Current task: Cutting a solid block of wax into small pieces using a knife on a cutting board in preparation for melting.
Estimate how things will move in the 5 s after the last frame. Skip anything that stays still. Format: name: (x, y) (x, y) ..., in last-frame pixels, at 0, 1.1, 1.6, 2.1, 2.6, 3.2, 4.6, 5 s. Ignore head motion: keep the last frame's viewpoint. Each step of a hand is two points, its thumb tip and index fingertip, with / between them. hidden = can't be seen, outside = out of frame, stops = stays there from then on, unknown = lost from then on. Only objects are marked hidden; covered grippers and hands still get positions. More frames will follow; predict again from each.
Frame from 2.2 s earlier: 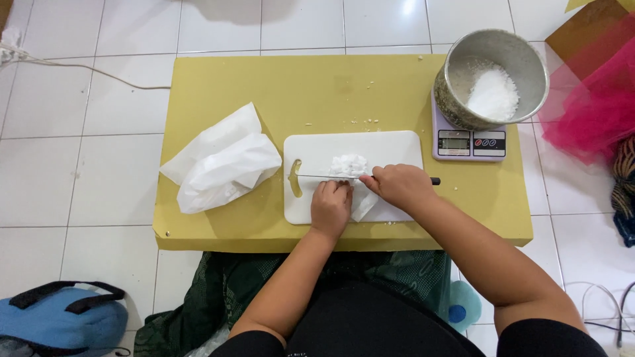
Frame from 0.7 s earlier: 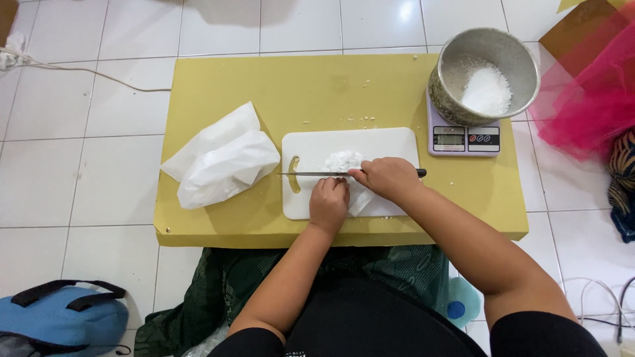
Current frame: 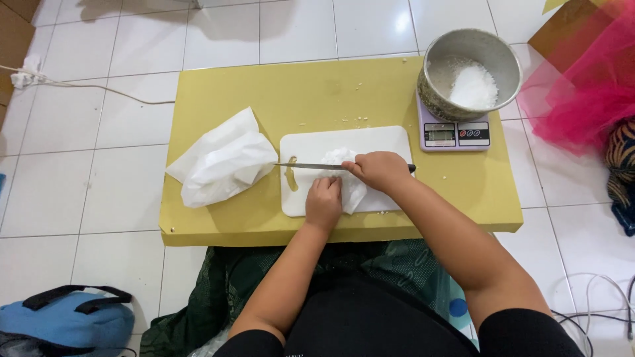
kitchen knife with black and red handle: (337, 167) (332, 169) (335, 175) (334, 170) (335, 172) (338, 172) (363, 159) (367, 160)
pile of chopped white wax: (339, 158) (339, 158) (339, 158) (339, 158) (339, 158) (339, 158) (346, 171) (341, 170)
left hand: (338, 183)/(339, 183) (337, 182)/(338, 184) (338, 182)/(338, 184) (337, 181)/(339, 183) (337, 182)/(338, 184) (336, 181)/(336, 185) (336, 165)/(335, 151) (330, 211)/(323, 171)
right hand: (344, 162)/(363, 173) (337, 164)/(358, 173) (342, 171)/(362, 175) (340, 164)/(360, 174) (342, 169)/(361, 177) (342, 166)/(362, 176) (372, 164)/(383, 168) (378, 166)/(388, 171)

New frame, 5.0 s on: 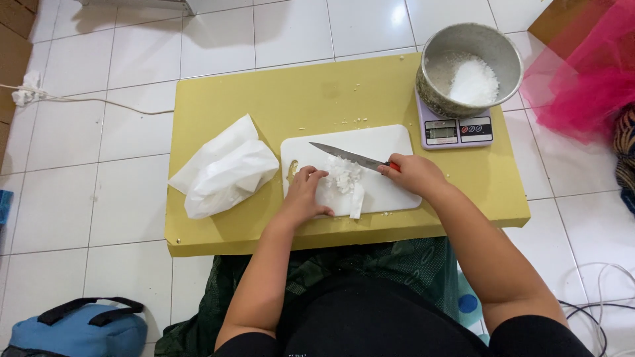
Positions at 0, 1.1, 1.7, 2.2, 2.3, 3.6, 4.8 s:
kitchen knife with black and red handle: (369, 163) (376, 163) (374, 171) (382, 193) (382, 191) (349, 185) (347, 182)
long white wax strip: (357, 201) (312, 167) (327, 166) (309, 168) (309, 168) (338, 189) (339, 186)
left hand: (334, 215)/(326, 175) (314, 169)/(307, 159) (328, 172)/(320, 163) (311, 173)/(302, 164) (311, 173)/(303, 165) (342, 202)/(337, 191) (341, 197)/(337, 187)
right hand: (380, 169)/(391, 173) (390, 167)/(397, 181) (387, 181)/(397, 185) (401, 197)/(410, 200) (401, 196)/(410, 198) (364, 191)/(375, 192) (356, 178)/(373, 192)

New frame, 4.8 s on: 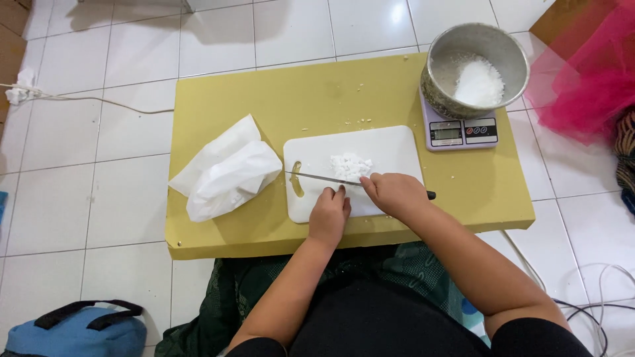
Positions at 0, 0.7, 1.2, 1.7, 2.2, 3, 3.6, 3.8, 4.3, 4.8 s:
kitchen knife with black and red handle: (352, 183) (343, 182) (350, 183) (351, 185) (343, 183) (340, 182) (341, 182) (338, 182) (335, 181) (349, 184)
right hand: (363, 180)/(379, 194) (349, 179)/(366, 191) (358, 181)/(374, 194) (357, 182)/(375, 193) (350, 181)/(368, 191) (347, 179)/(364, 192) (349, 179)/(367, 191) (345, 178)/(363, 190) (343, 178)/(359, 187) (354, 179)/(373, 191)

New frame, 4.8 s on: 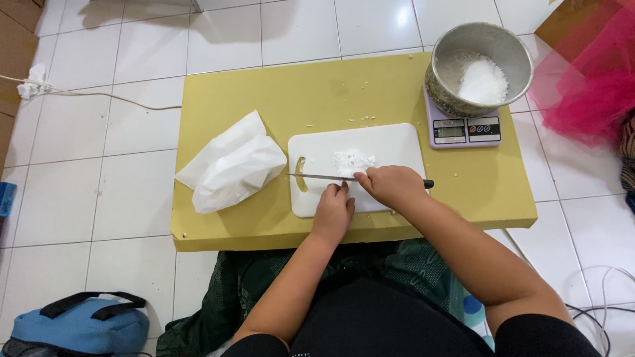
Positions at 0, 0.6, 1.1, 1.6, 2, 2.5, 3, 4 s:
kitchen knife with black and red handle: (352, 178) (339, 178) (336, 180) (353, 181) (365, 188) (362, 182) (361, 180) (346, 179)
right hand: (358, 174)/(376, 187) (346, 176)/(363, 181) (343, 177)/(360, 183) (359, 169)/(372, 185) (371, 194)/(388, 198) (365, 188)/(387, 198) (366, 176)/(388, 192) (349, 176)/(369, 184)

